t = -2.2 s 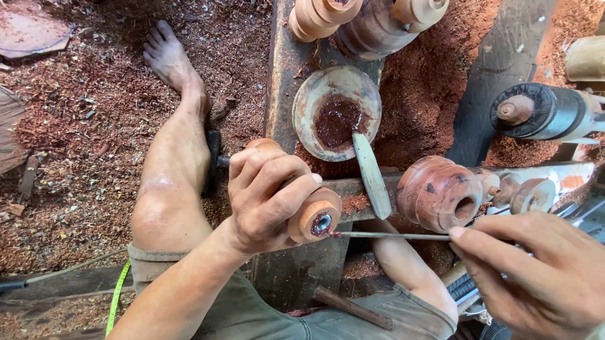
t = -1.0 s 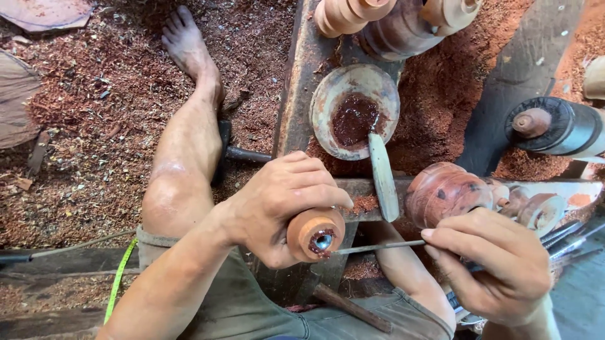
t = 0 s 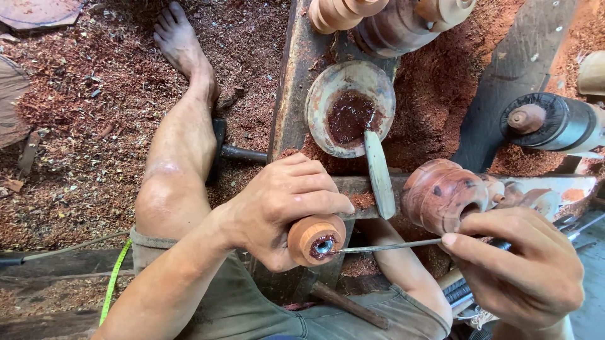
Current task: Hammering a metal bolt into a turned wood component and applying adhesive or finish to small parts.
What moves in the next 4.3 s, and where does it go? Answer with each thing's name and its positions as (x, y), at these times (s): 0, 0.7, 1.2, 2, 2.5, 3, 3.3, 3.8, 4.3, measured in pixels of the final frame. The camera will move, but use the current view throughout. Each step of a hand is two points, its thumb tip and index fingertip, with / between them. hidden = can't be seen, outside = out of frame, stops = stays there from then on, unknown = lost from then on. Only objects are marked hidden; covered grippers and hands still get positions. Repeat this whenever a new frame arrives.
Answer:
turned wooden spindle with glued metal insert: (313, 231) (314, 232) (307, 203) (304, 203) (305, 203) (308, 225) (310, 240) (310, 246) (311, 249)
thin metal applicator rod: (390, 246) (395, 246) (407, 239) (369, 232) (367, 233) (401, 260) (395, 260) (396, 263) (396, 267)
left hand: (314, 252)/(346, 210) (320, 250)/(348, 209) (345, 211)/(329, 170) (340, 202)/(318, 171) (344, 208)/(320, 171) (314, 242)/(335, 188) (313, 260)/(336, 221) (312, 265)/(337, 229) (313, 267)/(340, 232)
right hand: (448, 245)/(455, 230) (465, 249)/(465, 232) (450, 255)/(461, 248) (397, 257)/(406, 250) (386, 253)/(399, 250) (433, 261)/(446, 253) (449, 267)/(458, 251) (450, 266)/(457, 247) (454, 270)/(462, 251)

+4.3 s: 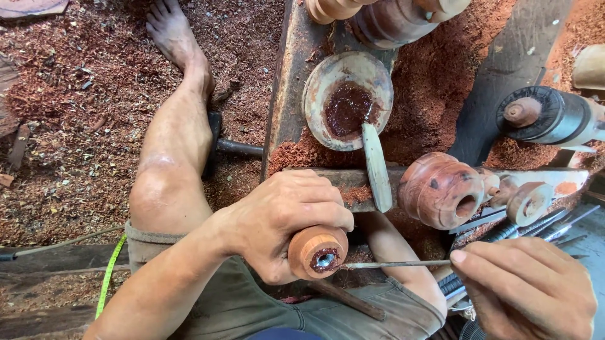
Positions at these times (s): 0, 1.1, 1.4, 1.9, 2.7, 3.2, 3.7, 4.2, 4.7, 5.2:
turned wooden spindle with glued metal insert: (316, 247) (316, 250) (316, 250) (316, 250) (316, 244) (316, 243) (317, 242) (317, 241) (317, 240) (319, 222)
thin metal applicator rod: (398, 263) (401, 259) (401, 257) (401, 259) (403, 258) (399, 252) (396, 250) (400, 250) stops
left hand: (317, 265)/(345, 230) (318, 268)/(346, 231) (319, 268)/(345, 230) (318, 268)/(345, 231) (321, 262)/(346, 224) (326, 257)/(347, 222) (328, 258)/(346, 222) (326, 256)/(347, 220) (326, 255)/(347, 220) (334, 235)/(343, 196)
right hand: (456, 267)/(465, 248) (466, 265)/(468, 244) (463, 264)/(468, 243) (464, 265)/(467, 243) (461, 251)/(472, 243) (457, 248)/(467, 240) (456, 246)/(468, 238) (457, 247)/(470, 240) stops

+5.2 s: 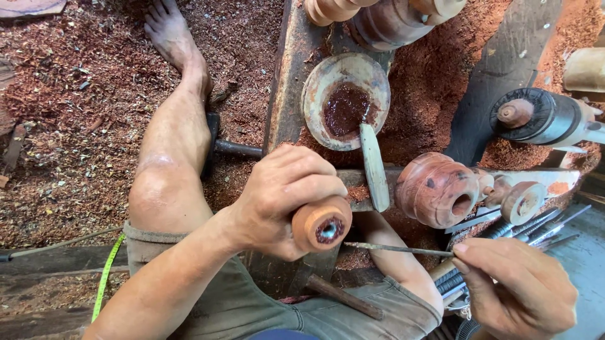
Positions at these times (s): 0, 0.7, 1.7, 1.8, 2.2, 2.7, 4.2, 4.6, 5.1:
turned wooden spindle with glued metal insert: (318, 218) (318, 209) (319, 212) (319, 212) (319, 212) (320, 224) (310, 271) (310, 273) (310, 282)
thin metal applicator rod: (400, 249) (395, 239) (396, 243) (397, 241) (398, 240) (408, 247) (393, 268) (397, 273) (382, 275)
left hand: (332, 231)/(342, 192) (345, 210)/(338, 174) (347, 213)/(339, 175) (346, 213)/(338, 176) (344, 215)/(339, 175) (331, 237)/(343, 192) (293, 295)/(324, 270) (294, 298)/(327, 272) (293, 305)/(325, 282)
right hand: (454, 247)/(467, 242) (446, 241)/(459, 237) (447, 242)/(462, 239) (449, 242)/(464, 238) (449, 240)/(464, 236) (460, 247)/(475, 240) (446, 252)/(457, 240) (451, 261)/(462, 246) (437, 258)/(448, 243)

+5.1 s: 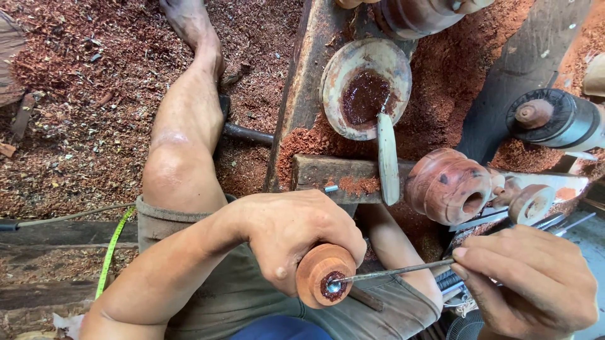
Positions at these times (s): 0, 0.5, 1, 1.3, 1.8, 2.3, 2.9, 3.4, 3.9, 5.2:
turned wooden spindle with glued metal insert: (325, 274) (325, 274) (325, 274) (325, 273) (326, 273) (326, 271) (327, 271) (329, 271) (329, 269) (341, 215)
thin metal applicator rod: (397, 271) (398, 270) (404, 271) (403, 272) (401, 274) (397, 265) (400, 271) (411, 271) (407, 270) (414, 267)
left hand: (307, 296)/(341, 275) (306, 297)/(342, 275) (306, 297)/(341, 275) (310, 298)/(340, 276) (310, 296)/(342, 273) (312, 295)/(340, 272) (313, 294)/(341, 272) (315, 295)/(340, 273) (313, 292)/(341, 270) (371, 220)/(360, 195)
right hand: (455, 257)/(468, 242) (457, 256)/(469, 243) (462, 261)/(475, 248) (460, 261)/(475, 247) (459, 263)/(472, 247) (455, 254)/(469, 243) (459, 262)/(473, 249) (470, 266)/(482, 252) (466, 263)/(480, 249) (465, 278)/(483, 274)

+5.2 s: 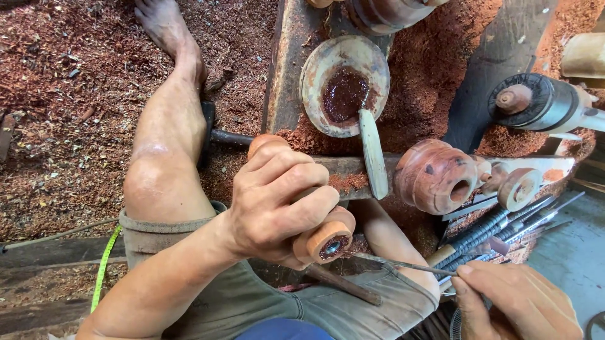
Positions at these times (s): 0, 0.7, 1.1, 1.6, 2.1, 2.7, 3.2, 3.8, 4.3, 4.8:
turned wooden spindle with glued metal insert: (307, 217) (319, 213) (362, 221) (355, 222) (369, 232) (366, 227) stops
thin metal applicator rod: (405, 264) (459, 240) (430, 254) (426, 261) (427, 259) (434, 268) (418, 256) (425, 202) (428, 197) (439, 209)
left hand: (349, 220)/(335, 195) (339, 209)/(327, 184) (366, 217)/(368, 195) (364, 218)/(361, 195) (371, 239)/(369, 197) (251, 260)/(246, 220) (191, 172)/(176, 140) (170, 140)/(156, 112) (183, 140)/(163, 112) (268, 196)/(259, 149)
right hand: (456, 273)/(472, 267) (447, 271)/(451, 258) (387, 265)/(387, 254) (372, 259)/(373, 249) (374, 255)/(376, 244) (380, 251)/(383, 242) (376, 238)/(375, 229) (362, 174)/(367, 171) (361, 173)/(366, 170) (376, 190)/(383, 185)

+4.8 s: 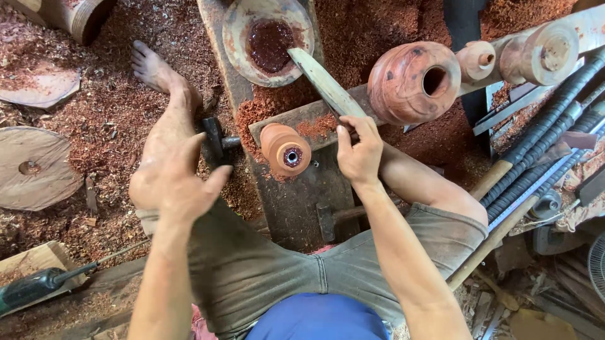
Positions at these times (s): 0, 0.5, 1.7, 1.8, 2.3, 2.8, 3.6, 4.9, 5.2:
thin metal applicator rod: (320, 97) (311, 102) (310, 121) stops
small threaded metal insert: hidden hidden (318, 169) (334, 204) (344, 262) (395, 201) (373, 206) (368, 291) (343, 276)
turned wooden spindle with empty hole: hidden hidden hidden hidden hidden outside (52, 282) (309, 232) (314, 238)
left hand: (227, 170)/(197, 134) (291, 170)/(255, 114) (243, 180)/(232, 162) (264, 206)/(259, 197) (350, 275)/(344, 262) outside (142, 281)/(110, 240) (320, 232)/(308, 210) (323, 236)/(308, 214)
right hand: (340, 127)/(342, 119) (333, 133)/(334, 123) (318, 176)/(320, 168) (332, 205)/(333, 196) (347, 272)/(343, 258) (396, 208)/(396, 197) (376, 211)/(372, 201) (356, 293)/(374, 287) (343, 280)/(347, 270)

